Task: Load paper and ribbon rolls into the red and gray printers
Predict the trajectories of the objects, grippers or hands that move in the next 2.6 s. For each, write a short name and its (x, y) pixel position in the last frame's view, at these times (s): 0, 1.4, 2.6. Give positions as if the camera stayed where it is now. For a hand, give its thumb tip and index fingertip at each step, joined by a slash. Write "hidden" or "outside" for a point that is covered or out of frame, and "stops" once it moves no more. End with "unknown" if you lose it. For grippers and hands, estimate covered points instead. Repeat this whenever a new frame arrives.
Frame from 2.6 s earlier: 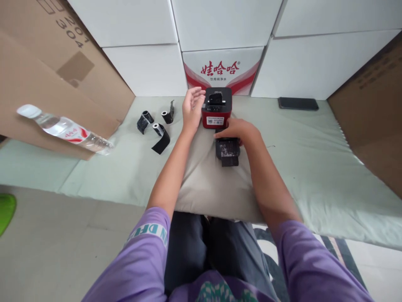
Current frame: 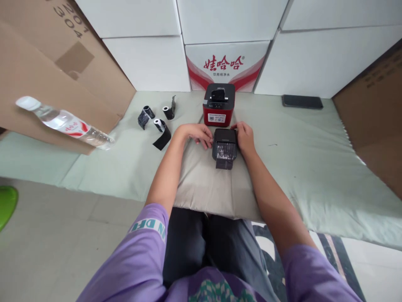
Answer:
left hand: (213, 144)/(210, 144) (217, 143)/(211, 144) (214, 136)/(224, 126)

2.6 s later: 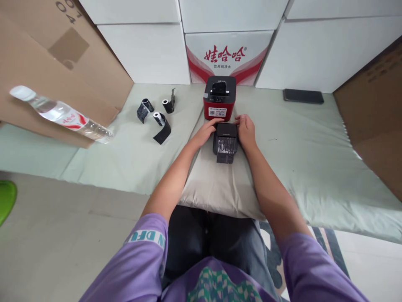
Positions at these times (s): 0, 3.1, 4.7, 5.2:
black roll with smooth tail: (161, 124) (161, 124) (161, 124) (171, 108)
black ribbon roll with printed marks: (226, 148) (152, 103) (147, 109) (147, 109)
left hand: (214, 130)/(224, 120) (158, 93)/(154, 87) (155, 113)/(158, 109) (161, 91)/(169, 96)

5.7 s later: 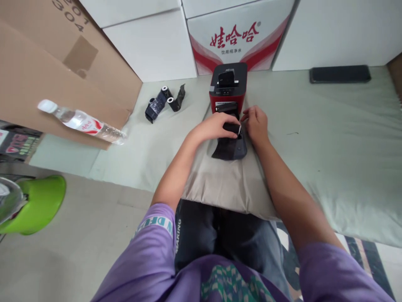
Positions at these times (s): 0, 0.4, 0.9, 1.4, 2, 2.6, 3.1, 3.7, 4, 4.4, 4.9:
red and black printer: (229, 86) (229, 86) (229, 86) (229, 86) (229, 86) (229, 86) (229, 86) (229, 86) (229, 86) (229, 90) (224, 130)
small gray printer: (232, 144) (232, 144) (232, 144) (236, 144) (232, 145) (231, 142) (228, 140) (278, 94) (278, 99) stops
black roll with smooth tail: (231, 130) (232, 122) (231, 132) (230, 128) (230, 133) (233, 132) (231, 129) (289, 81) stops
left hand: (235, 136)/(240, 129) (238, 107)/(237, 120) (232, 136)/(231, 128) (235, 123)/(231, 132) (228, 120)/(225, 124) (228, 138)/(231, 126) (213, 109)/(216, 115) (215, 111)/(217, 115) (215, 108)/(215, 112) (217, 83)/(223, 75) (208, 126)/(210, 111)
right hand: (250, 103)/(240, 114) (252, 101)/(243, 115) (250, 102)/(242, 116) (250, 103)/(238, 111) (231, 120)/(230, 124) (233, 127)/(232, 125) (218, 152)/(245, 132) (262, 104)/(303, 88) (267, 85)/(295, 65) (239, 85)/(247, 77) (234, 139)/(239, 117)

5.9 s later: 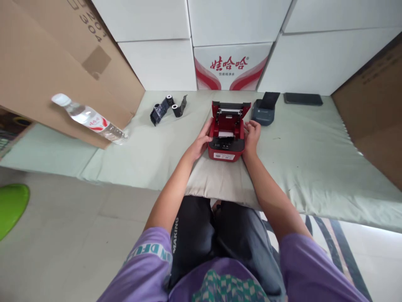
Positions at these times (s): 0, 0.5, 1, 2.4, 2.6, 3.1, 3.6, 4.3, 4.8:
black roll with crinkled tail: (179, 108) (179, 108) (179, 108) (205, 90) (226, 135) (224, 138) (224, 133) stops
white roll with dark tail: (226, 134) (227, 135) (229, 124) hidden (171, 117) stops
left hand: (214, 137)/(216, 119) (221, 134)/(227, 134) (223, 126)/(228, 120) (205, 108)/(196, 105) (221, 133)/(220, 132) (217, 131)/(228, 132) (222, 131)/(222, 132) (208, 124)/(207, 117) (212, 129)/(212, 122)
right hand: (249, 124)/(249, 122) (247, 123)/(248, 121) (246, 122)/(247, 122) (245, 120)/(244, 122) (245, 120)/(244, 122) (245, 119)/(244, 121) (248, 115)/(240, 110) (239, 121)/(240, 114) (237, 125)/(237, 115)

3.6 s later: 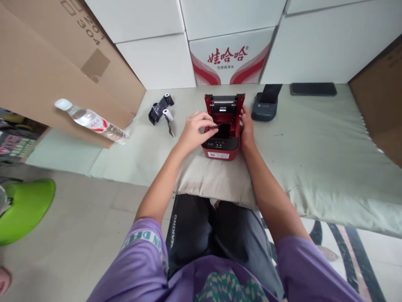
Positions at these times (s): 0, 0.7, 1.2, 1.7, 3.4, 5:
red and black printer: (222, 134) (221, 134) (222, 135) (220, 121) (222, 95) (222, 95)
small gray printer: (264, 107) (264, 107) (264, 107) (264, 107) (219, 138) (222, 143)
black roll with smooth tail: (271, 93) (271, 93) (271, 93) (271, 93) (216, 130) (208, 128)
black roll with crinkled tail: (220, 131) (220, 129) (221, 130) (221, 119) (222, 84) (222, 84)
left hand: (217, 129)/(216, 131) (202, 122)/(203, 115) (206, 128)/(208, 120) (211, 124)/(210, 113) unknown
right hand: (243, 112)/(237, 106) (234, 119)/(237, 111) (233, 122)/(234, 112) (217, 140)/(234, 114) (205, 151)/(231, 124) (242, 119)/(238, 121)

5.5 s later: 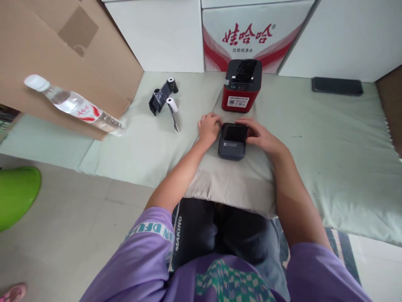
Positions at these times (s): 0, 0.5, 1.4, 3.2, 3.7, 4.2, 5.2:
black roll with smooth tail: (236, 133) (236, 133) (236, 133) (237, 130) (236, 131) (236, 131) (226, 132)
left hand: (214, 123)/(222, 127) (214, 123)/(223, 126) (215, 122)/(222, 126) (219, 120)/(224, 122) (220, 120)/(224, 122) (221, 120)/(225, 122) (239, 125)/(237, 117)
right hand: (241, 139)/(234, 124) (240, 139)/(235, 118) (238, 129)/(240, 128) (233, 136)/(236, 125) (228, 133)/(230, 126) (231, 137)/(232, 123) (232, 128)/(236, 116)

